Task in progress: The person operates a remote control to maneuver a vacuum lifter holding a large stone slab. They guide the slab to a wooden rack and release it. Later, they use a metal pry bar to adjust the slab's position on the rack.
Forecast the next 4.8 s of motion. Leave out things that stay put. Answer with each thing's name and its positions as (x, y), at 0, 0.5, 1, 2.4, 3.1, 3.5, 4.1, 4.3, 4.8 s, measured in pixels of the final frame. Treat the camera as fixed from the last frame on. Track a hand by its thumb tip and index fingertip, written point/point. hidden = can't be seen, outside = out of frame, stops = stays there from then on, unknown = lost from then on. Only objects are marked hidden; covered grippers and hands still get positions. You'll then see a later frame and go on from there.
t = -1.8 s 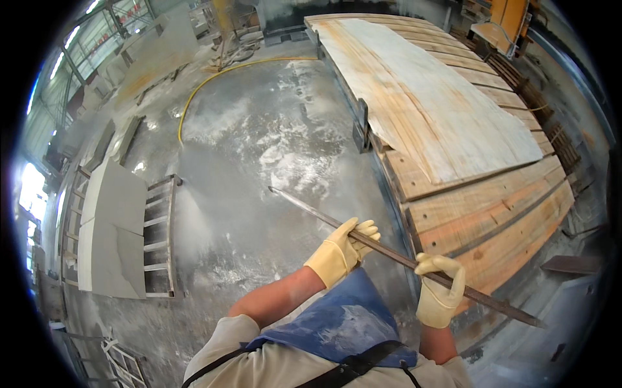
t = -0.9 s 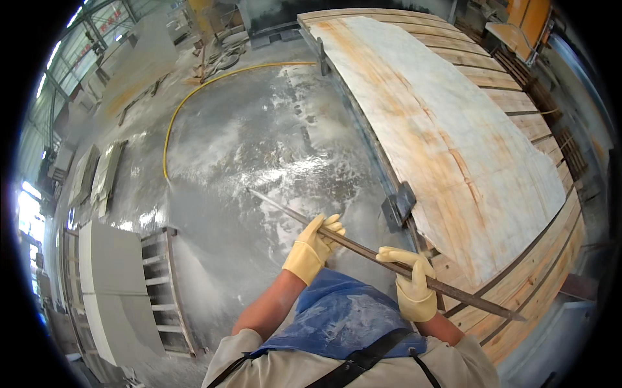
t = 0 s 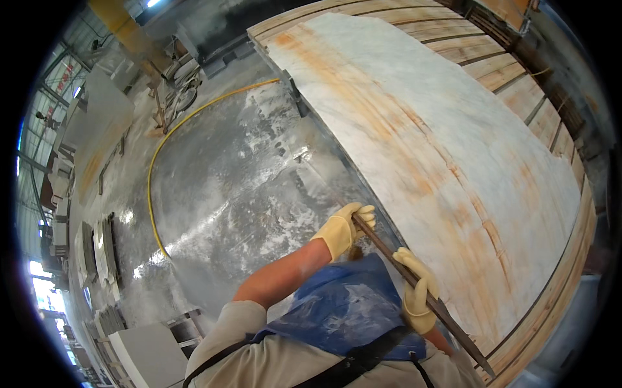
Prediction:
long metal pry bar: (381, 246) (341, 183) (313, 160) (347, 126) (341, 115) (340, 112) (345, 107) (346, 108) (338, 133)
white stone slab with orange streaks: (437, 145) (437, 145) (437, 145) (412, 129) (413, 130) (410, 128) (408, 122) (403, 115) (403, 115)
left hand: (360, 203)/(372, 209) (340, 159)/(352, 166) (322, 137)/(331, 146) (346, 121)/(357, 126) (342, 112)/(352, 118) (344, 107)/(355, 113) (351, 104)/(363, 109) (347, 105)/(354, 124) (309, 92)/(311, 84)
right hand: (427, 280)/(407, 261) (392, 246)/(391, 231) (333, 225)/(335, 215) (433, 155)/(437, 148) (429, 134)/(421, 131) (439, 126)/(446, 124) (415, 105)/(415, 100) (404, 108)/(385, 99) (373, 125)/(362, 124)

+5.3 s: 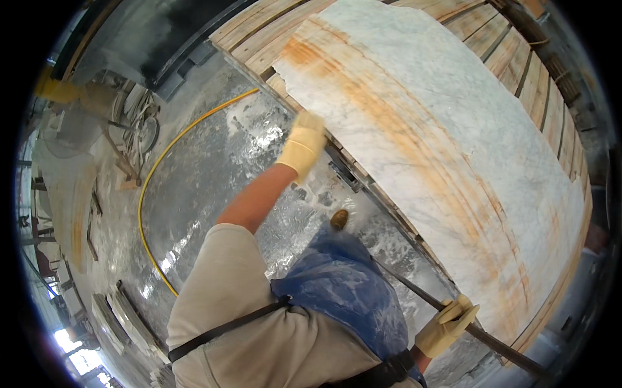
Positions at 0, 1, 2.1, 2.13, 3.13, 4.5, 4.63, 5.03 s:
long metal pry bar: (442, 307) (360, 354) (314, 275) (314, 270) (349, 204) (375, 195) (374, 194) (382, 173)
white stone slab with orange streaks: (442, 141) (442, 141) (385, 118) (385, 117) (383, 78) (385, 95) (384, 94) (385, 99)
left hand: (328, 142)/(328, 129) (340, 280)/(347, 272) (303, 82)/(305, 73) (308, 82)/(311, 75) (323, 87)/(330, 76) (332, 73)/(338, 68) stops
right hand: (475, 309)/(462, 300) (383, 354)/(350, 338) (310, 353)/(286, 305) (307, 349)/(284, 298) (364, 237)/(342, 220) (400, 224)/(374, 206) (396, 223)/(377, 202) (410, 184)/(396, 168)

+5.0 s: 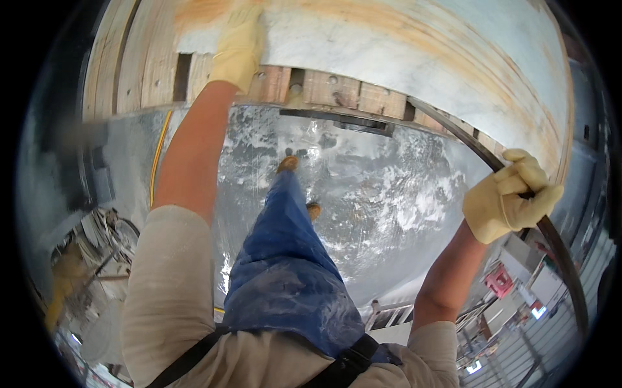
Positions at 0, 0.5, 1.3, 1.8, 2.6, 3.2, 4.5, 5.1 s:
long metal pry bar: (505, 172) (489, 296) (477, 303) (484, 286) (503, 264) (528, 267) (545, 235) (552, 224)
white stone slab with orange streaks: (418, 29) (439, 21) (552, 83) stops
left hand: (259, 23)/(259, 12) (259, 28)/(259, 10) (486, 190)/(486, 181) (521, 187)/(512, 184) (538, 198)/(532, 195) (515, 186)/(511, 181) (546, 199)/(542, 199) (551, 187)/(546, 187)
right hand: (550, 191)/(526, 167) (501, 275)/(475, 279) (487, 293)/(478, 285) (489, 279)/(482, 273) (506, 258)/(501, 255) (531, 261)/(528, 257) (547, 232)/(546, 229) (553, 221)/(552, 221)

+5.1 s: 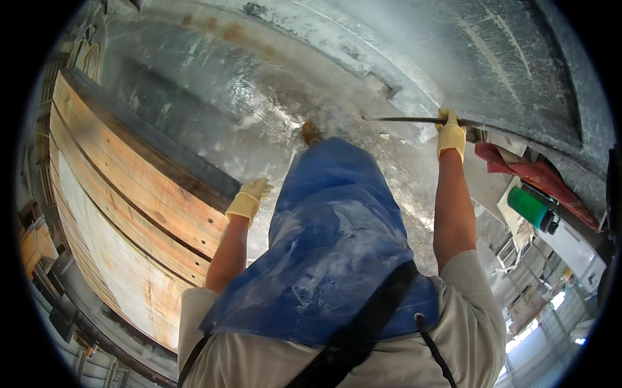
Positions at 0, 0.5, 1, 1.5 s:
long metal pry bar: (449, 121) (437, 98) hidden hidden
left hand: (265, 179)/(268, 182) (280, 162)/(279, 146) (258, 83)/(271, 75) (141, 105)/(161, 88)
right hand: (445, 112)/(445, 112) (453, 87)/(453, 96) (273, 69)/(263, 77) (149, 78)/(163, 92)

